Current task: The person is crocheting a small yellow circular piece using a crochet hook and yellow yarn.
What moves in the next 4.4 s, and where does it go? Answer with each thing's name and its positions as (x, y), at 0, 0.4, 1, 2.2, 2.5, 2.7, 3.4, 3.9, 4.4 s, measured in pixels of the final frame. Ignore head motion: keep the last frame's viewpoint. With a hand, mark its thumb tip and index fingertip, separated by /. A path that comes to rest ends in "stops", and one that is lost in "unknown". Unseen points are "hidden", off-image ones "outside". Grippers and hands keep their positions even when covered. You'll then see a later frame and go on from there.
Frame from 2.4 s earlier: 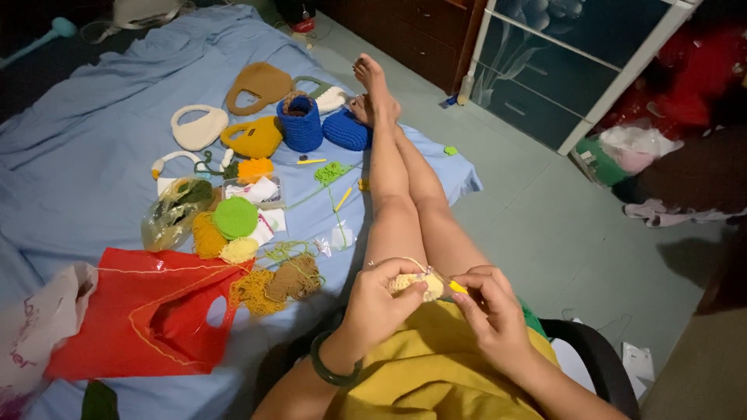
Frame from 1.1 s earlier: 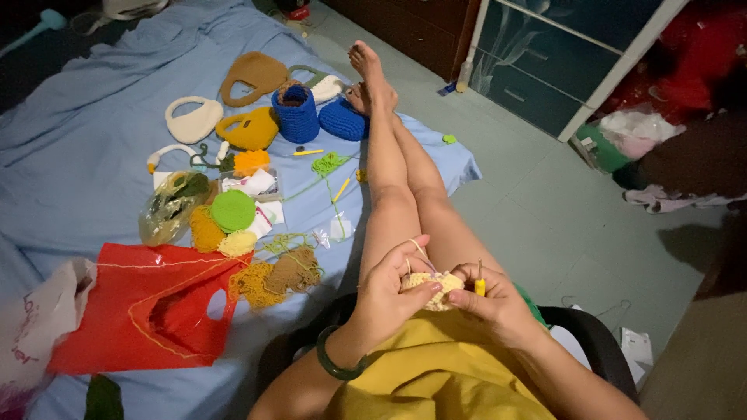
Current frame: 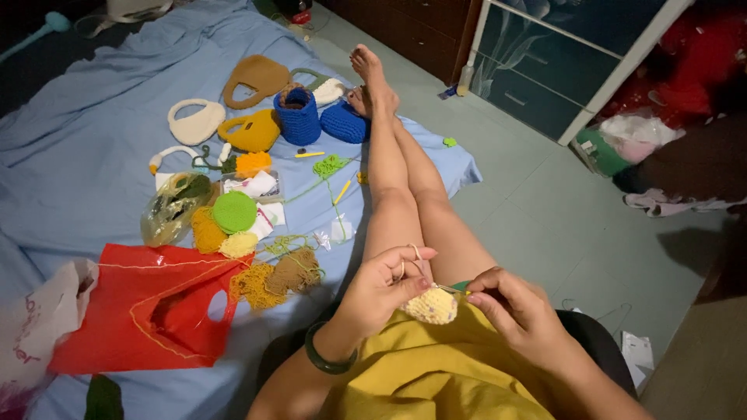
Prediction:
small yellow crochet piece: (431, 306) (432, 310) (430, 297) (397, 264) (409, 263) (419, 277) (421, 294) stops
yellow-handled crochet hook: (465, 292) (465, 295) (457, 290) (442, 284) (444, 285) (442, 283) (442, 286) (446, 291) (452, 288)
left hand: (427, 280)/(426, 277) (432, 285)/(425, 283) (434, 290)/(423, 285) (425, 287)/(432, 250) (431, 283)/(422, 259) (431, 282)/(401, 228) (423, 287)/(418, 237) (425, 290)/(434, 254) (436, 295)/(429, 247)
right hand: (475, 297)/(472, 295) (476, 300)/(472, 301) (461, 297)/(446, 274) (476, 300)/(439, 283) (451, 287)/(442, 279) (449, 290)/(443, 274) (477, 297)/(440, 283) (461, 295)/(434, 283) (458, 296)/(446, 281)

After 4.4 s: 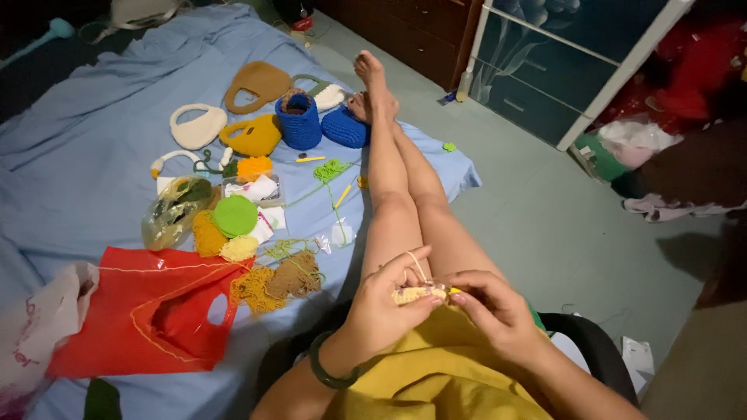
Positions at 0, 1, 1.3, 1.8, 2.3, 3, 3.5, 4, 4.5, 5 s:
small yellow crochet piece: (418, 295) (422, 325) (430, 319) (429, 309) (419, 297) (428, 275) (423, 298) (411, 259) (424, 303) (420, 316)
yellow-handled crochet hook: (454, 291) (456, 308) (455, 307) (452, 302) (444, 297) (447, 286) (444, 289) (453, 284) (451, 295) (447, 301)
left hand: (438, 297)/(431, 249) (424, 324)/(446, 282) (432, 324)/(448, 283) (434, 314)/(445, 275) (425, 299)/(438, 270) (431, 280)/(428, 268) (423, 291)/(430, 285) (432, 283)/(437, 279) (424, 299)/(427, 292) (422, 314)/(416, 308)
right hand: (460, 298)/(448, 284) (480, 310)/(463, 309) (463, 309)/(443, 299) (463, 307)/(441, 301) (486, 311)/(442, 295) (453, 290)/(446, 276) (483, 305)/(443, 285) (462, 293)/(441, 277) (463, 299)/(446, 290) (479, 302)/(453, 299)

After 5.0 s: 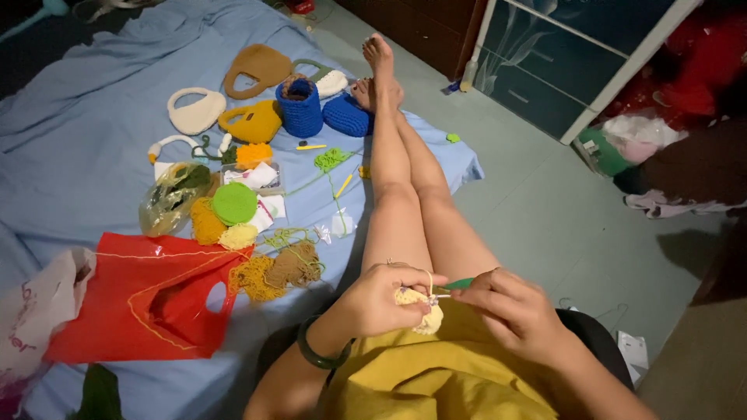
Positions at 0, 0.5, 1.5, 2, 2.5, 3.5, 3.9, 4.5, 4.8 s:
small yellow crochet piece: (423, 312) (422, 320) (439, 307) (436, 314) (434, 303) (408, 262) (414, 256) (426, 279) (425, 289)
yellow-handled crochet hook: (451, 296) (457, 306) (456, 295) (469, 307) (465, 294) (457, 286) (454, 282) (452, 281) (455, 288)
left hand: (425, 309)/(419, 303) (424, 314)/(450, 295) (447, 303)/(459, 277) (445, 303)/(449, 293) (434, 295)/(444, 277) (428, 282)/(444, 268) (437, 279)/(442, 251) (427, 278)/(428, 274) (425, 285)/(434, 276)
right hand: (483, 298)/(456, 295) (493, 309)/(464, 303) (462, 299)/(456, 298) (454, 315)/(462, 320) (470, 301)/(451, 287) (487, 310)/(440, 282) (460, 289)/(446, 273) (477, 292)/(453, 276) (476, 296)/(451, 283)

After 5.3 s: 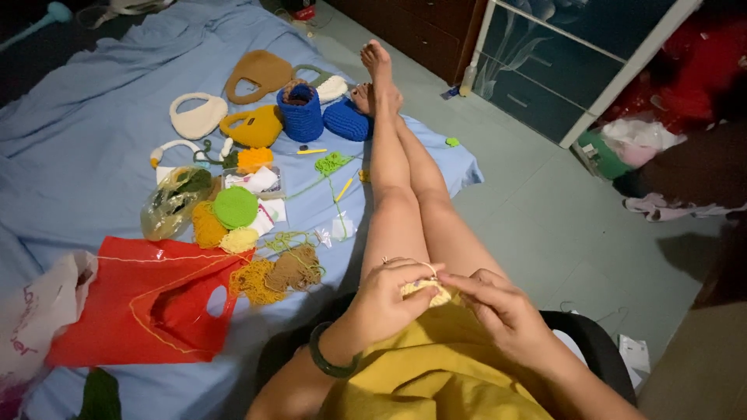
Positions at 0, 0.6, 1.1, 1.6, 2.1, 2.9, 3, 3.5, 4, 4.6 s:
small yellow crochet piece: (430, 292) (427, 296) (421, 314) (426, 320) (434, 311) (426, 293) (423, 286) (410, 248) (424, 273) (428, 293)
yellow-handled crochet hook: (454, 292) (455, 288) (446, 299) (456, 305) (449, 300) (444, 294) (444, 291) (443, 279) (449, 273) (455, 289)
left hand: (431, 289)/(439, 279) (429, 290)/(420, 289) (422, 306)/(412, 304) (430, 312)/(445, 297) (437, 308)/(443, 296) (422, 290)/(433, 286) (425, 282)/(440, 266) (427, 269)/(434, 248) (425, 269)/(423, 278) (422, 285)/(438, 268)
right hand: (478, 300)/(443, 278) (464, 295)/(450, 280) (481, 299)/(453, 296) (479, 307)/(458, 304) (461, 304)/(437, 293) (487, 308)/(444, 289) (480, 301)/(441, 280) (451, 280)/(441, 261) (473, 288)/(441, 266) (468, 294)/(435, 276)

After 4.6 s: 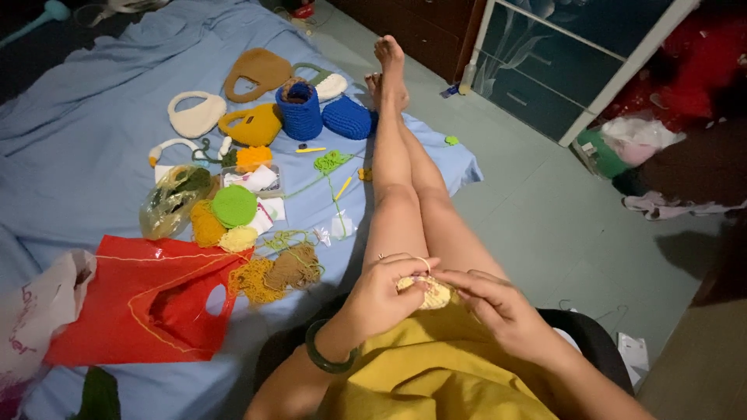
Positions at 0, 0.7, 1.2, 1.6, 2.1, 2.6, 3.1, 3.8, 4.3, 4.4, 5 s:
small yellow crochet piece: (428, 292) (428, 301) (424, 316) (432, 322) (437, 314) (428, 314) (407, 257) (426, 275) (426, 288) (412, 254) (425, 296)
yellow-handled crochet hook: (455, 288) (457, 291) (451, 302) (460, 304) (448, 296) (445, 301) (448, 289) (452, 272) (448, 285) (451, 280) (456, 288)
left hand: (422, 284)/(438, 267) (430, 296)/(429, 284) (420, 313)/(430, 299) (434, 315)/(442, 297) (439, 310)/(450, 289) (431, 305)/(443, 287) (426, 279)/(440, 263) (423, 277)/(426, 277) (424, 282)/(439, 266) (425, 277)/(443, 262) (427, 286)/(437, 252)
right hand: (468, 293)/(435, 275) (472, 297)/(452, 290) (484, 302)/(458, 300) (479, 307)/(459, 303) (468, 300)/(443, 294) (489, 309)/(444, 303) (474, 296)/(444, 279) (475, 286)/(449, 273) (471, 296)/(436, 275) (469, 292)/(438, 272) (463, 291)/(447, 279)

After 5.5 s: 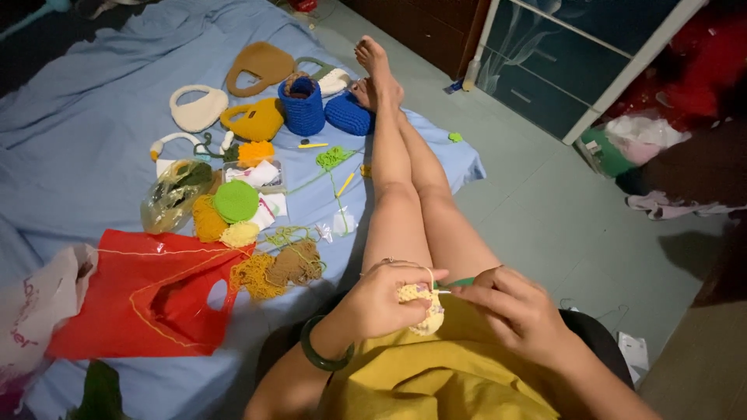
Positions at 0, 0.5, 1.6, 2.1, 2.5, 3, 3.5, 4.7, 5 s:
small yellow crochet piece: (423, 309) (425, 313) (438, 303) (431, 291) (418, 250) (427, 271) (436, 291) (427, 315) (425, 318)
yellow-handled crochet hook: (449, 292) (453, 298) (451, 294) (447, 291) (458, 278) (472, 278) (451, 284) (453, 296) (455, 299)
left hand: (421, 299)/(433, 290) (422, 303)/(428, 302) (434, 297)/(449, 269) (425, 294)/(437, 294) (428, 287)/(450, 256) (428, 276)/(432, 275) (428, 287)/(446, 271) (424, 305)/(432, 299) (423, 306)/(440, 298)
right hand: (481, 296)/(457, 290) (491, 300)/(460, 295) (485, 301)/(448, 289) (492, 307)/(447, 289) (468, 286)/(448, 271) (492, 288)/(449, 269) (481, 296)/(446, 274) (486, 297)/(460, 294) (492, 301)/(462, 297)

